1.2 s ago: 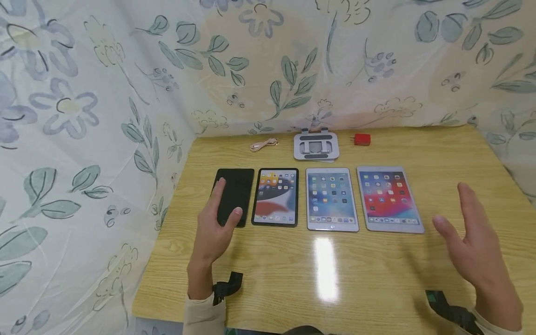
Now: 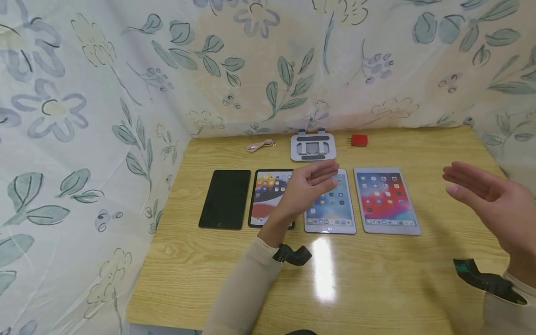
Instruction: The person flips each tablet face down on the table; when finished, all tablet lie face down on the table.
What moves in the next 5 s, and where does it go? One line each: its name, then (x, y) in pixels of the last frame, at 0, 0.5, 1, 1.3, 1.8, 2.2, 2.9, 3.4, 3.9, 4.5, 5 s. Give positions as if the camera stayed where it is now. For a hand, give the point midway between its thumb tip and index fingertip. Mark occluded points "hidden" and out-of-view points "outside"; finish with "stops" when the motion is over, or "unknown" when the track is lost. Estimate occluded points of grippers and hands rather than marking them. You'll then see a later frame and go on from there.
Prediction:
large rose-gold tablet with white bezel: (386, 200) (386, 200) (387, 200) (392, 200) (400, 199) (403, 197) (395, 194) (377, 190) (380, 199) (385, 201) (388, 201)
left hand: (339, 171) (360, 184) (369, 193) (376, 196) (382, 195) (410, 181) (409, 167) (380, 160) (367, 171) (369, 182) (373, 186)
right hand: (455, 174) (429, 184) (423, 193) (426, 193) (433, 184) (435, 178) (415, 172) (396, 175) (405, 189) (416, 187) (418, 185)

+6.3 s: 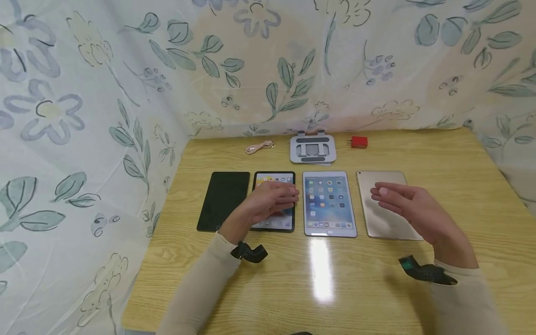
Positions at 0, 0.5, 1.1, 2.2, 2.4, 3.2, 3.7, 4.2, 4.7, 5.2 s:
small gold tablet with white bezel: (329, 203) (329, 203) (330, 202) (340, 202) (340, 202) (331, 199) (317, 201) (319, 201) (326, 202) (328, 202)
left hand: (298, 190) (301, 197) (308, 195) (349, 190) (360, 188) (334, 176) (310, 179) (302, 187) (308, 190) (311, 190)
right hand: (381, 189) (360, 194) (356, 190) (365, 183) (366, 183) (341, 177) (339, 189) (345, 196) (351, 198) (355, 198)

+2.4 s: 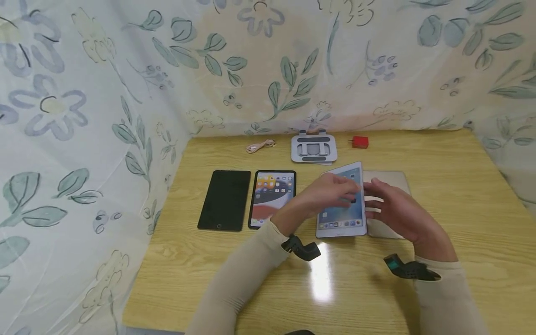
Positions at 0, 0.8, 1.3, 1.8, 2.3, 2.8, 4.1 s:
small gold tablet with white bezel: (342, 201) (333, 198) (318, 200) (320, 200) (327, 201) stops
left hand: (362, 188) (336, 175) (311, 178) (303, 187) (309, 189) (312, 189) (289, 193)
right hand: (367, 182) (343, 176) (340, 188) (346, 195) (352, 197) (356, 197) (347, 190)

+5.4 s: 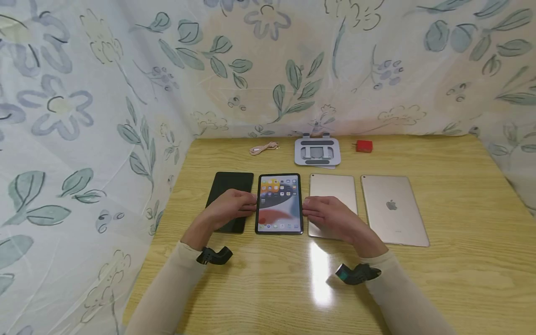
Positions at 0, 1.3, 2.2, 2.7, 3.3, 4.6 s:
gray tablet with black bezel and lit screen: (279, 203) (285, 202) (293, 205) (286, 202) (274, 199) (269, 204)
left hand: (258, 199) (268, 194) (306, 191) (293, 185) (271, 179) (253, 191)
right hand: (306, 203) (309, 199) (314, 197) (298, 193) (279, 188) (292, 206)

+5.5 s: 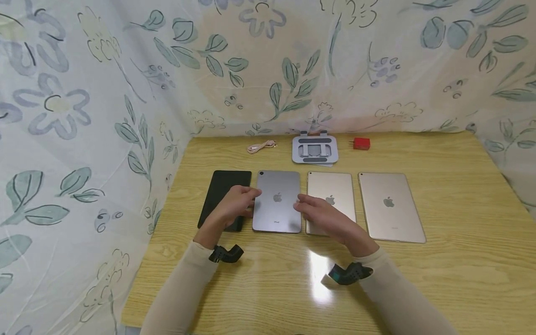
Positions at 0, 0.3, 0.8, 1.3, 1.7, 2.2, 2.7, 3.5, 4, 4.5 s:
black tablet with dark screen: (225, 199) (225, 199) (225, 199) (225, 199) (225, 199) (226, 202) (228, 201) (239, 198) (233, 196) hidden
left hand: (261, 192) (261, 192) (238, 192) (205, 190) (200, 193) (210, 196) (216, 196) (252, 184) (239, 177) unknown
right hand: (298, 201) (298, 200) (289, 196) (259, 192) (250, 194) (247, 195) (247, 192) (252, 186) (232, 181) unknown

